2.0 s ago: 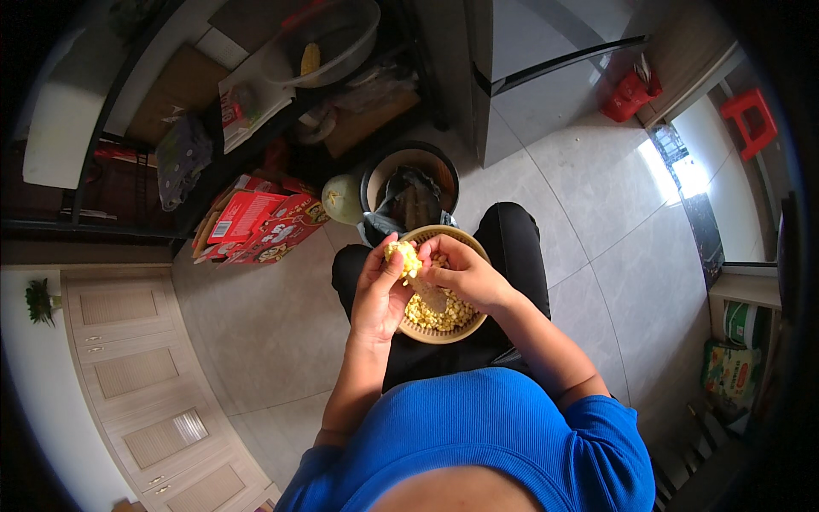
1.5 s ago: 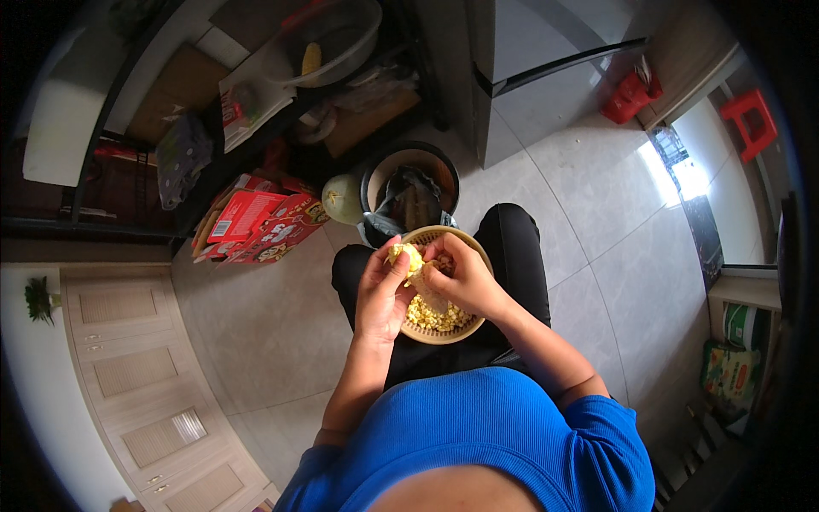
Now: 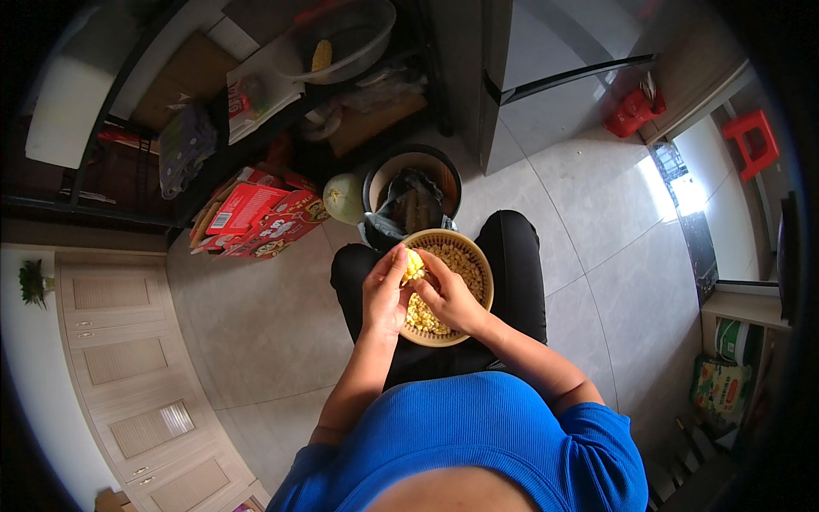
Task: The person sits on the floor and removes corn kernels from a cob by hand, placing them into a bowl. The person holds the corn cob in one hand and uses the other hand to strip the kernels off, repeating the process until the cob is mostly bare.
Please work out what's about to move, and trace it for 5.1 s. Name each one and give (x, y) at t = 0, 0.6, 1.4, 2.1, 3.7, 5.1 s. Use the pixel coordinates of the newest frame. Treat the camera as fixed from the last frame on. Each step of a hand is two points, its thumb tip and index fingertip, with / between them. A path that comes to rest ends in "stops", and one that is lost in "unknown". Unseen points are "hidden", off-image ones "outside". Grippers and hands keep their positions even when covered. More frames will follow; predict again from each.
left hand: (398, 252)/(406, 244) (401, 257)/(408, 241) (400, 256)/(403, 239) (401, 254)/(406, 239) (400, 255)/(403, 241) (400, 264)/(406, 261)
right hand: (414, 286)/(416, 254) (425, 277)/(432, 265) (414, 274)/(424, 268) (419, 272)/(430, 266) (417, 275)/(424, 265) (425, 275)/(418, 257)

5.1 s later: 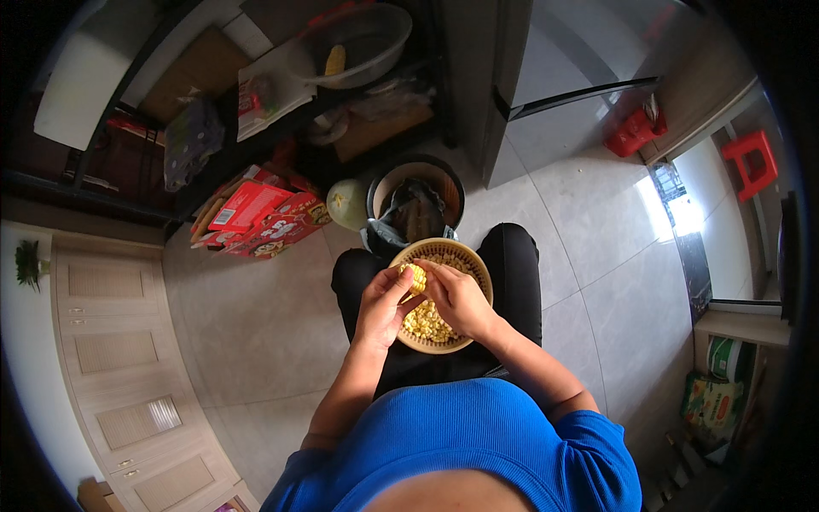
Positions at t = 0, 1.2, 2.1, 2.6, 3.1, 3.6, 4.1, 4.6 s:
partly shelled corn cob: (415, 280) (437, 285) (425, 276) (435, 280) (415, 275) (431, 277) (432, 276) (426, 271)
left hand: (403, 270)/(410, 268) (437, 308)/(435, 288) (415, 293)/(422, 277) (425, 297)/(430, 277) (394, 289)/(404, 273) (409, 292)/(420, 275) (403, 284)/(424, 270) (397, 283)/(414, 269)
right hand: (428, 282)/(421, 265) (442, 294)/(435, 286) (437, 282)/(429, 267) (435, 283)/(429, 276) (444, 291)/(439, 280) (424, 282)/(419, 275) (429, 279)/(422, 273) (430, 286)/(431, 278)

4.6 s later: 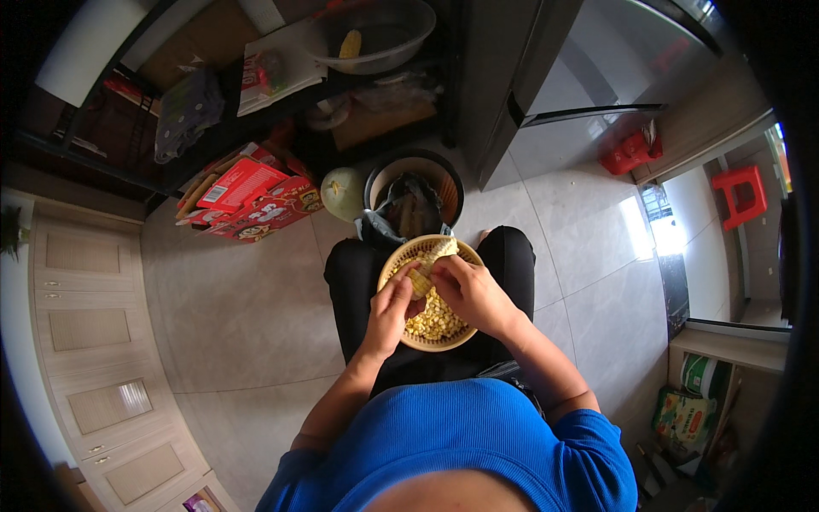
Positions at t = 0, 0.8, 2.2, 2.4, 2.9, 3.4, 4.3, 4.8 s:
partly shelled corn cob: (431, 266) (432, 271) (417, 279) (417, 280) (416, 279) (405, 256) (421, 261) (441, 286)
left hand: (401, 276)/(417, 264) (404, 272)/(425, 268) (395, 269)/(418, 278) (396, 271)/(418, 281) (396, 269)/(418, 279) (367, 257)/(394, 270) (404, 250)/(413, 237) (430, 275)/(430, 252)
right hand: (435, 282)/(437, 274) (428, 272)/(425, 260) (437, 287)/(429, 277) (436, 288)/(430, 280) (431, 284)/(426, 274) (443, 274)/(442, 266) (424, 274)/(427, 254) (442, 272)/(435, 255)

